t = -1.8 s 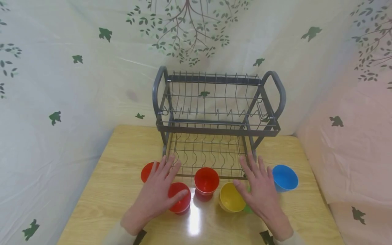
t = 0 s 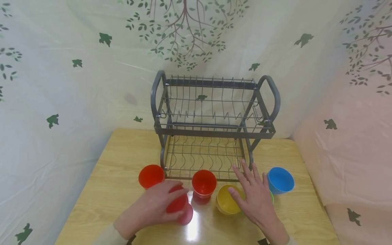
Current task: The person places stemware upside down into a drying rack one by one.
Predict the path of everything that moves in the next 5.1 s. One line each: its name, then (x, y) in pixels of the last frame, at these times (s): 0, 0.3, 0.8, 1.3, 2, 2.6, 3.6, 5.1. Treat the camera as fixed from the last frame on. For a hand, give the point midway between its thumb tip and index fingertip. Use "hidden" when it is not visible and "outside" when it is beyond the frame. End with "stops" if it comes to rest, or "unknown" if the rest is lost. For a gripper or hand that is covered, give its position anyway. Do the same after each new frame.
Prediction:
red plastic wine glass: (178, 203) (176, 201) (173, 197) (175, 194) (187, 181) (191, 170) (207, 164) (227, 161)
left hand: (187, 203) (182, 197) (172, 184) (167, 174) (166, 164) (170, 159) (184, 157) (168, 151)
right hand: (232, 176) (231, 175) (231, 174) (233, 171) (237, 166) (223, 166) (218, 162) (237, 158)

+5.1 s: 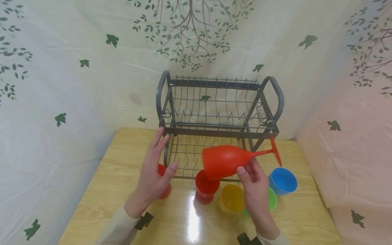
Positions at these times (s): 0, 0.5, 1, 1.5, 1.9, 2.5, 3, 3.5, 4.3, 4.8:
red plastic wine glass: (231, 160) (240, 157) (254, 147) (280, 121) (284, 100) (275, 87) (264, 88) (255, 91) (251, 94) (250, 96)
left hand: (173, 149) (172, 142) stops
right hand: (241, 158) (249, 156) (264, 146) (291, 121) (293, 98) (280, 84) (269, 82) (259, 85) (254, 89) (254, 90)

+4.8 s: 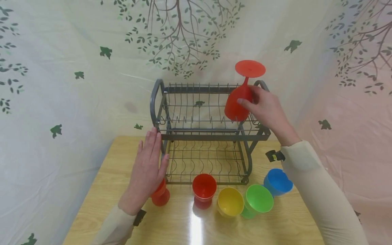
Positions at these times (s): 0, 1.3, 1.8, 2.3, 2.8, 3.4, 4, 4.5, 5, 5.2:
red plastic wine glass: (159, 189) (159, 189) (159, 189) (159, 189) (159, 189) (159, 189) (159, 189) (159, 189) (156, 183) (153, 184)
left hand: (164, 144) (162, 148) (155, 156) (154, 165) (161, 172) (166, 177) (167, 182) (166, 183) (160, 184) (157, 183)
right hand: (243, 94) (252, 92) (261, 100) (266, 116) (270, 131) (267, 149) (258, 161) (249, 169) (247, 171) (245, 171)

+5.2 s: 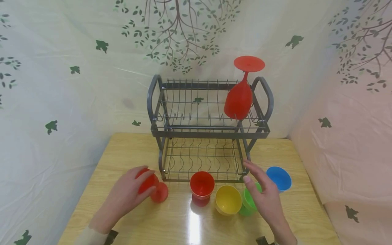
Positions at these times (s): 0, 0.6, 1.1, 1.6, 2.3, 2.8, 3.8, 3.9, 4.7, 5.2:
red plastic wine glass: (148, 184) (139, 186) (134, 183) (136, 180) (141, 178) (151, 176) (185, 173) (190, 173) (200, 172) (203, 170)
left hand: (155, 181) (143, 180) (130, 175) (122, 171) (120, 170) (130, 167) (162, 166) (167, 167) (178, 165) (182, 164)
right hand: (244, 170) (240, 170) (239, 169) (235, 170) (225, 170) (220, 173) (212, 174) stops

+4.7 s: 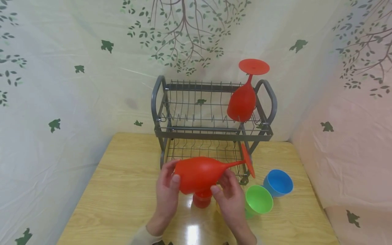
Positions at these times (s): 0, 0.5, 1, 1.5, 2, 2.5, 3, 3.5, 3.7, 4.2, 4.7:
red plastic wine glass: (204, 173) (207, 171) (210, 170) (219, 164) (222, 161) (226, 150) (230, 135) (238, 120) (241, 114) (239, 101) (229, 93)
left hand: (181, 166) (185, 165) (175, 163) (159, 155) (159, 145) (162, 143) stops
right hand: (215, 175) (215, 173) (220, 170) (227, 163) (230, 160) (235, 149) (240, 135) (247, 120) (249, 113) (246, 99) (236, 91)

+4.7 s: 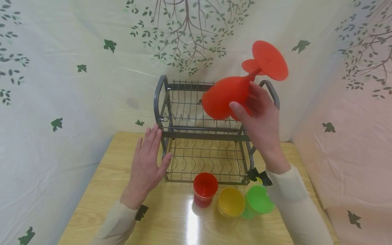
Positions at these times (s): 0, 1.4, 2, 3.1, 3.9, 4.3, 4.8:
red plastic wine glass: (232, 94) (220, 92) (215, 95) stops
right hand: (239, 92) (224, 88) (219, 93) (220, 92) (233, 98) (239, 108) (245, 124)

